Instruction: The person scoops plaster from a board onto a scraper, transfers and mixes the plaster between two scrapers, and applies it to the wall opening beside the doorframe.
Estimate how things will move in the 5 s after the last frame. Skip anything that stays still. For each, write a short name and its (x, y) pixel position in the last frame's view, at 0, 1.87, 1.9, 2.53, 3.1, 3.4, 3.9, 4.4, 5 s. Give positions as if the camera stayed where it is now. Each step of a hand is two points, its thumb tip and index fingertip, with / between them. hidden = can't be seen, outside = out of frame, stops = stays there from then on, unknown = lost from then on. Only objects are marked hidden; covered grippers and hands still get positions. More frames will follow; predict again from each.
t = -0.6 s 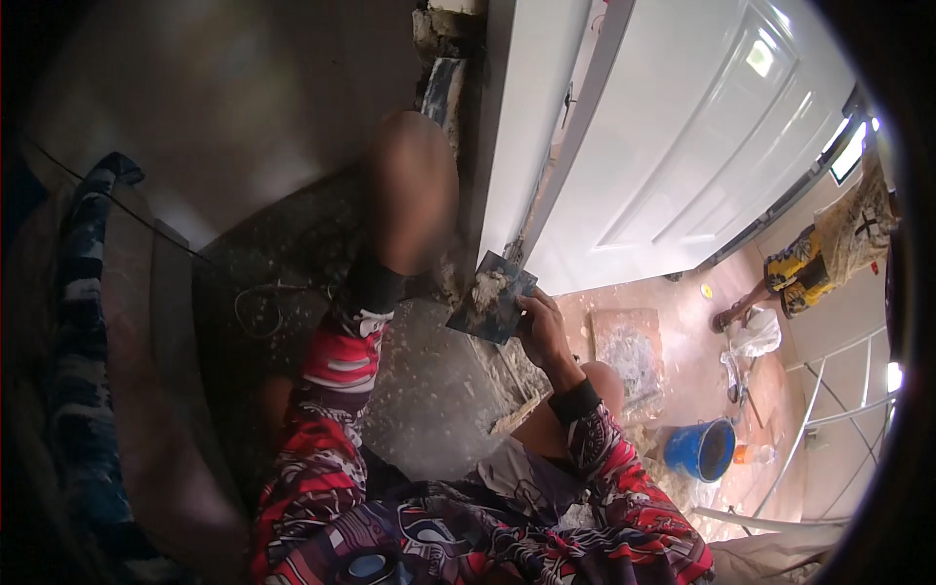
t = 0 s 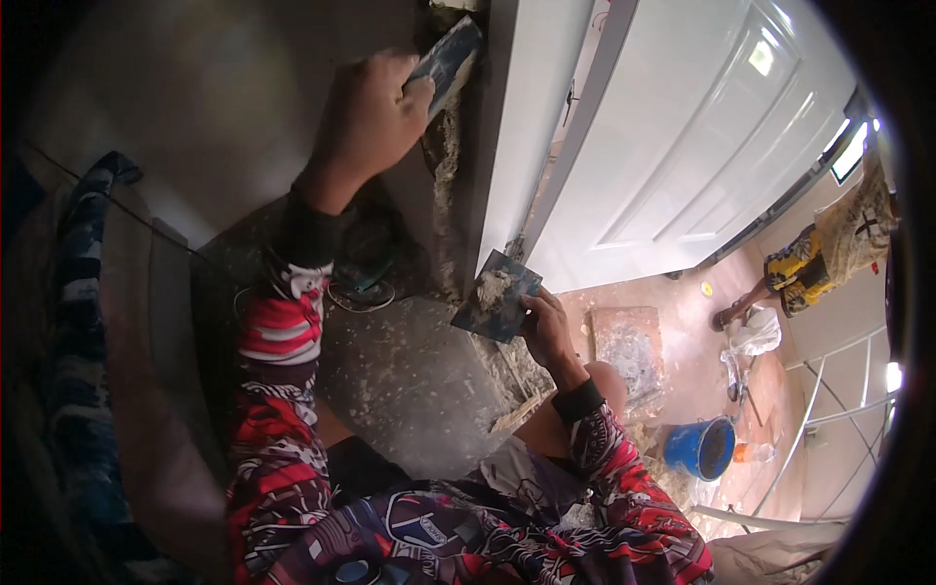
blue steel plaster scraper: (445, 64) (453, 310) (451, 310) (452, 336) (415, 126) (437, 69) (476, 78) (466, 87) (434, 104)
left hand: (432, 74)/(411, 78) (438, 316)/(435, 314) (438, 313)/(433, 313) (433, 323)/(444, 319) (405, 161)/(409, 163) (435, 112)/(428, 105) (488, 130)/(484, 84) (478, 144)/(485, 115) (419, 109)/(420, 112)

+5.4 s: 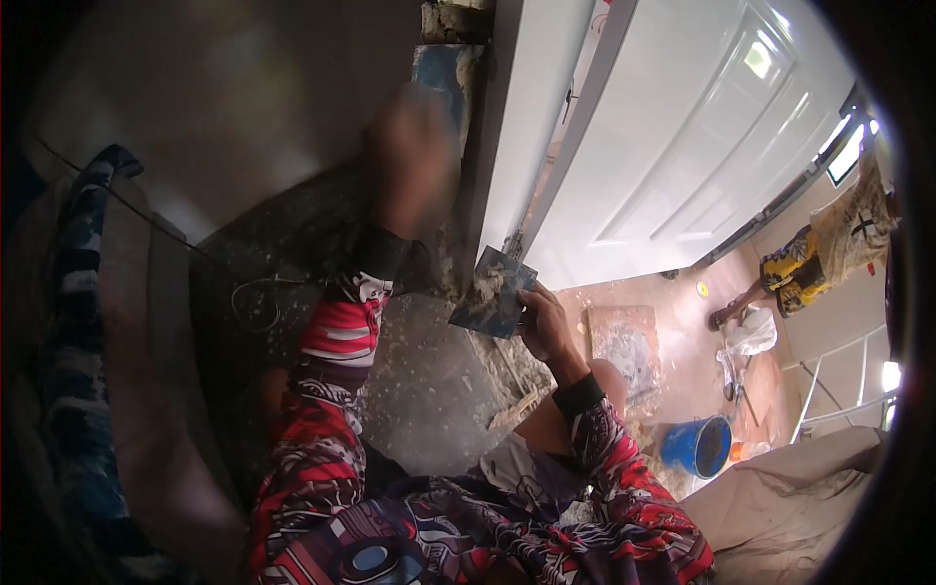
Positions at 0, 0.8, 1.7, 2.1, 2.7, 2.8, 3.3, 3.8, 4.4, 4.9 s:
blue steel plaster scraper: (445, 91) (474, 82) (475, 113) (424, 135) (464, 280) (450, 294) (404, 285) (437, 296) (431, 307) (442, 303)
dark steel scraper with plaster lump: (493, 292) (495, 295) (493, 293) (491, 294) (497, 280) (494, 284) (501, 289) (481, 300) (469, 304) (481, 304)
left hand: (436, 101)/(425, 118) (469, 114)/(459, 120) (481, 154)/(479, 159) (419, 168)/(426, 169) (443, 310)/(449, 300) (427, 327)/(439, 307) (377, 298)/(386, 290) (422, 280)/(444, 281) (440, 311)/(454, 306) (448, 294)/(468, 299)
right hand: (524, 292)/(510, 278) (523, 294)/(510, 278) (522, 293)/(509, 279) (520, 294)/(507, 278) (522, 286)/(512, 275) (519, 289)/(511, 278) (533, 292)/(519, 269) (506, 306)/(493, 287) (499, 303)/(487, 291) (508, 303)/(497, 289)

